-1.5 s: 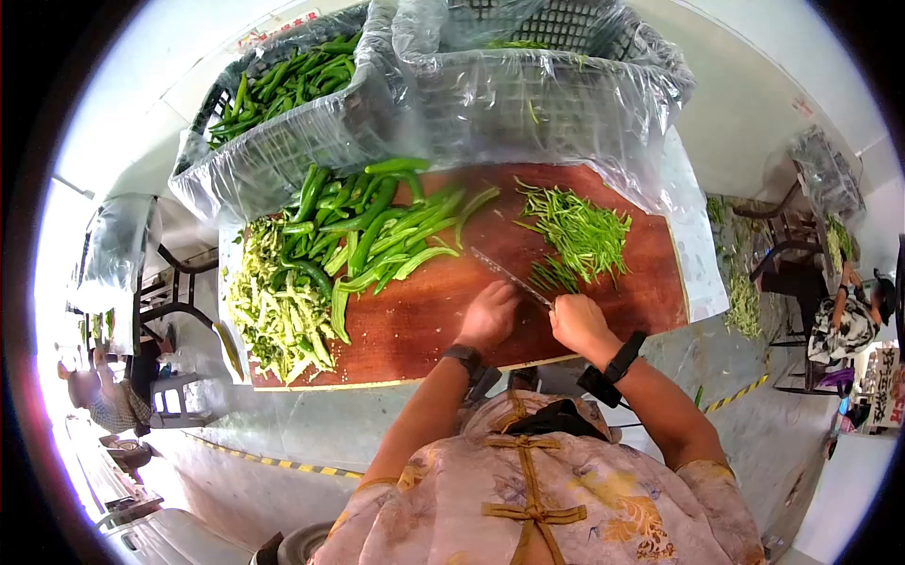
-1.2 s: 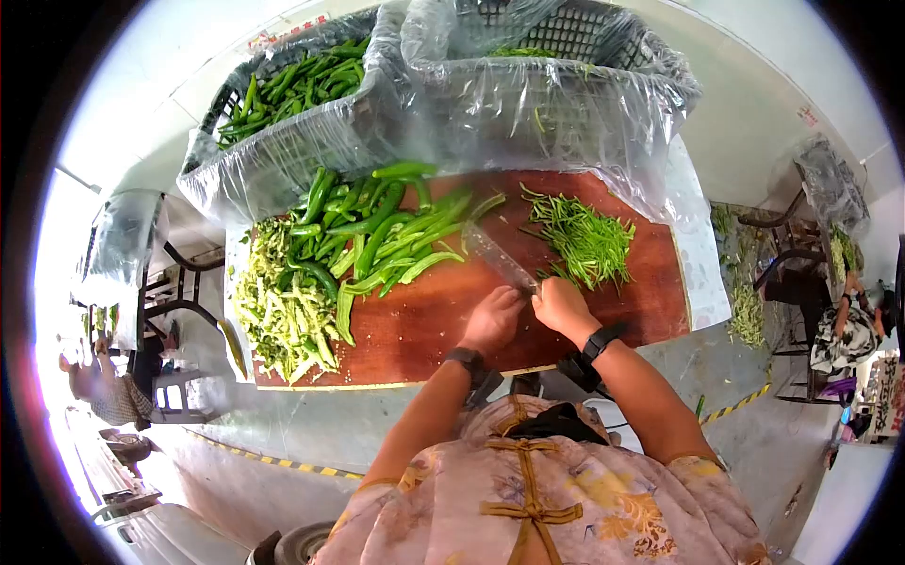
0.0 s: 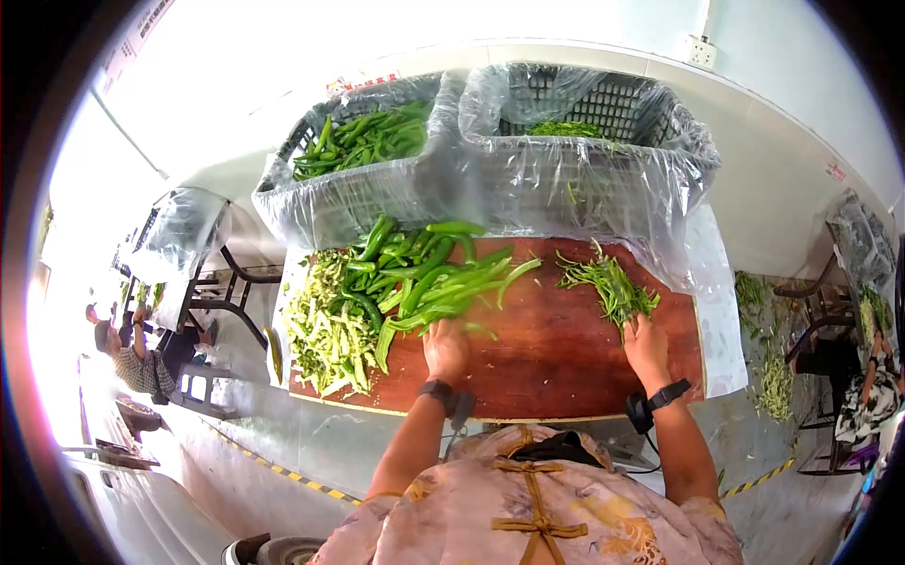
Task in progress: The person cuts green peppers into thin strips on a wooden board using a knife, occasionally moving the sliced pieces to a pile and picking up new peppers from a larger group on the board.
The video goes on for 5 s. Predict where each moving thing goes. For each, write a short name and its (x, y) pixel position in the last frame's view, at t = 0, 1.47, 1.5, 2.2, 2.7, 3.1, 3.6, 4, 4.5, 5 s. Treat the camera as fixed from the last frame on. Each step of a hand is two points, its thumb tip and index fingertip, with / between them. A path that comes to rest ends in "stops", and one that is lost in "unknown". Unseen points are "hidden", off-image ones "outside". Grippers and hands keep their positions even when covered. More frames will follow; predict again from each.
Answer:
kitchen knife: (612, 287) (595, 358) (592, 356) (571, 351) (567, 335) (569, 351) (563, 320) (566, 347) (565, 327) (556, 337)
green pepper half: (464, 326) (555, 344) stops
left hand: (461, 332)/(460, 323) (565, 374)/(573, 351) (566, 374)/(574, 351) (565, 366)/(571, 354) stops
right hand: (628, 320)/(634, 319) (615, 392)/(620, 385) (613, 390)/(619, 383) (598, 381)/(605, 379) (591, 363)/(597, 366) (598, 381)/(604, 384) (586, 352)/(593, 356) (595, 377)/(600, 381) (587, 361)/(595, 364) (581, 366)/(589, 369)

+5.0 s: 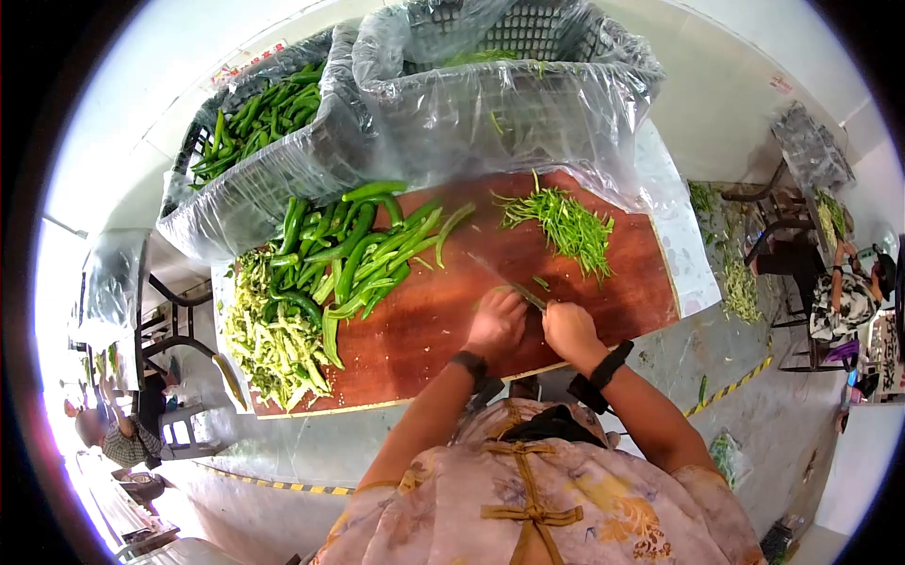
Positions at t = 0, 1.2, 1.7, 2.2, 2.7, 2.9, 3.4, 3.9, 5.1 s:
kitchen knife: (511, 285) (522, 300) (506, 277) (520, 300) (515, 297) (519, 301) (511, 272) (507, 294) (534, 300)
right hand: (545, 312)/(553, 313) (557, 324)/(564, 327) (540, 302)/(546, 306) (558, 327)/(564, 331) (552, 324)/(559, 325) (558, 327)/(563, 330) (547, 298)/(555, 303) (546, 319)/(552, 323) (568, 325)/(575, 325)

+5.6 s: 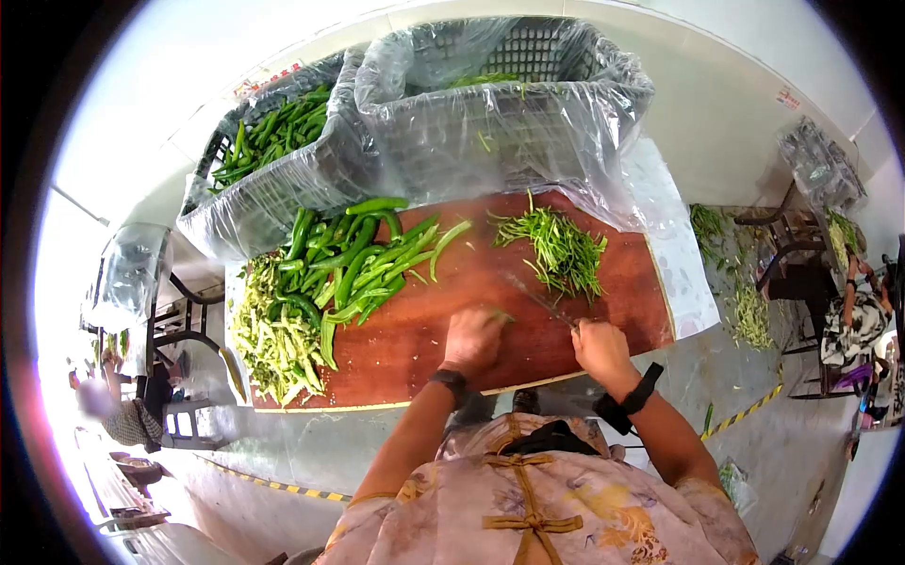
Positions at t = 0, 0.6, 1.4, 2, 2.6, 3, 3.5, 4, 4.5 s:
kitchen knife: (543, 302) (552, 305) (531, 322) (507, 291) (517, 316) (523, 321) (510, 295) (524, 323) (517, 300)
green pepper half: (496, 316) (497, 315) (510, 321) (516, 316) (511, 322) (508, 322) (516, 320) stops
left hand: (495, 327)/(503, 316) (494, 326)/(501, 313) (519, 336)/(526, 323) (518, 333)/(524, 319) (517, 338)/(524, 325) (514, 335)/(521, 322) (514, 333)/(522, 320) (512, 338)/(521, 323) (509, 335)/(516, 318)
right hand: (574, 330)/(583, 332) (586, 329)/(596, 330) (568, 347)/(573, 353) (539, 315)/(547, 318) (550, 336)/(558, 337) (558, 343)/(569, 344) (542, 316)/(552, 318) (564, 344)/(575, 345) (551, 323)/(561, 325)

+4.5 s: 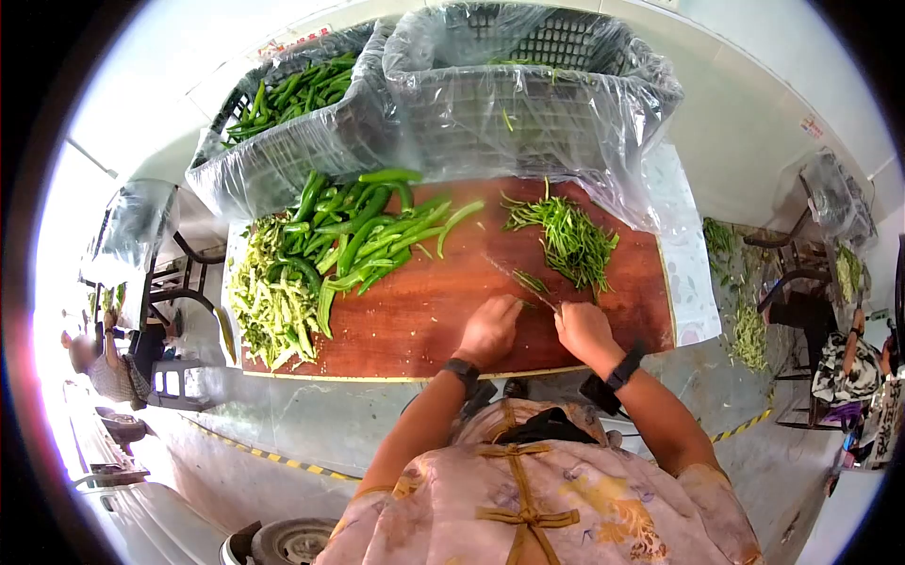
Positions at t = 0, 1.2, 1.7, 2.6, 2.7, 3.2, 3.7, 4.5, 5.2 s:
kitchen knife: (523, 285) (527, 296) (521, 304) (491, 283) (498, 269) (513, 291) (508, 295) (522, 280) (500, 287)
green pepper half: (519, 304) (512, 304) (501, 305) (499, 298) (503, 298) (498, 294) (491, 297) (503, 294) (495, 293)
left hand: (512, 320)/(520, 304) (503, 319)/(512, 304) (502, 320)/(509, 307) (502, 317)/(511, 300) (502, 317)/(511, 300) (492, 314)/(501, 296) stops
right hand: (555, 313)/(564, 316) (559, 322)/(570, 323) (557, 328)/(567, 328) (530, 300)/(542, 303) (531, 294)/(544, 298) (552, 311)/(563, 314) (549, 311)/(560, 313) (553, 306)/(565, 310) (535, 315)/(547, 318)

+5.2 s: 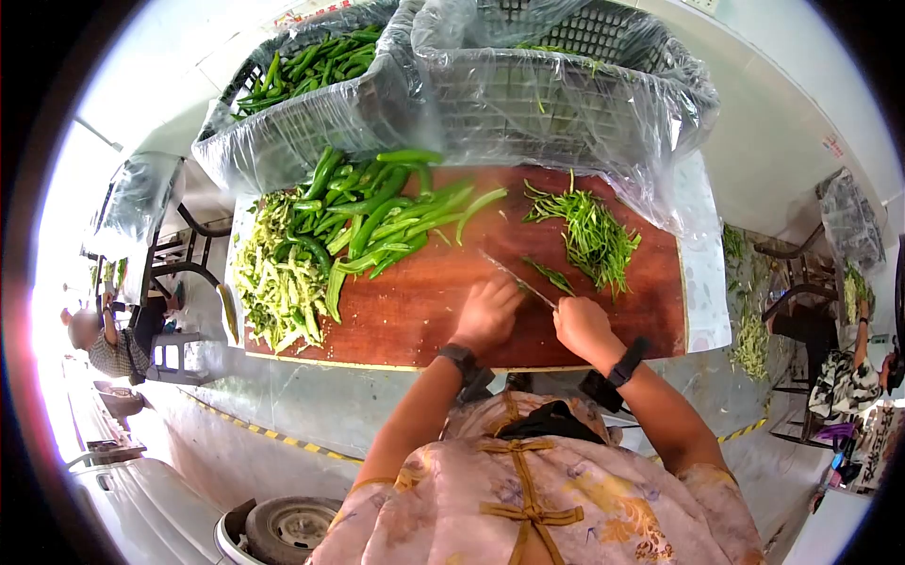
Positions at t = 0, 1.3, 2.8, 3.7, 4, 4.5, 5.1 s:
kitchen knife: (520, 281) (580, 250) (554, 293) (543, 299) (536, 283) (542, 298) (539, 256)
long curved pale green pepper half: (474, 208) (484, 218) (513, 285) (515, 283) (518, 279) (512, 281) (510, 280)
left hand: (510, 309)/(522, 292) (477, 244)/(477, 237) (532, 312)/(544, 294) stops
right hand: (554, 312)/(565, 316) (602, 295)/(608, 286) (580, 331)/(589, 330) (572, 335)/(580, 339) (562, 315)/(569, 318) (572, 333)/(578, 337) (563, 300)/(570, 306)

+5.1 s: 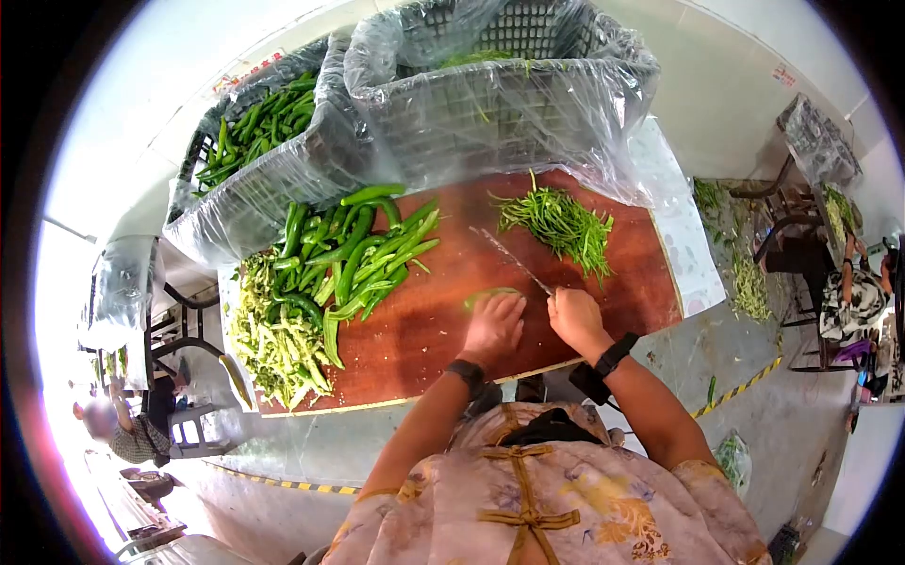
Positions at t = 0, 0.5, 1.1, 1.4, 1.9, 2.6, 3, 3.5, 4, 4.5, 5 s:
kitchen knife: (516, 263) (525, 299) (509, 288) (518, 268) (514, 295) (514, 296) (496, 268) (510, 296) (501, 261) (500, 291) (504, 294)
left hand: (520, 320)/(523, 298) (515, 315)/(519, 299) (516, 314)/(518, 299) (516, 314)/(520, 298) (514, 315)/(516, 300) (512, 316)/(514, 300) (511, 315)/(514, 297) (507, 318)/(511, 301) stops
right hand: (549, 299)/(557, 303) (564, 324)/(571, 324) (547, 310)/(554, 311) (556, 304)/(564, 306) (552, 317)/(559, 320) (551, 317)/(561, 321) (529, 297)/(541, 300) (549, 320)/(559, 320) (532, 292)/(543, 296) (537, 315)/(546, 314) (543, 314)/(553, 315)

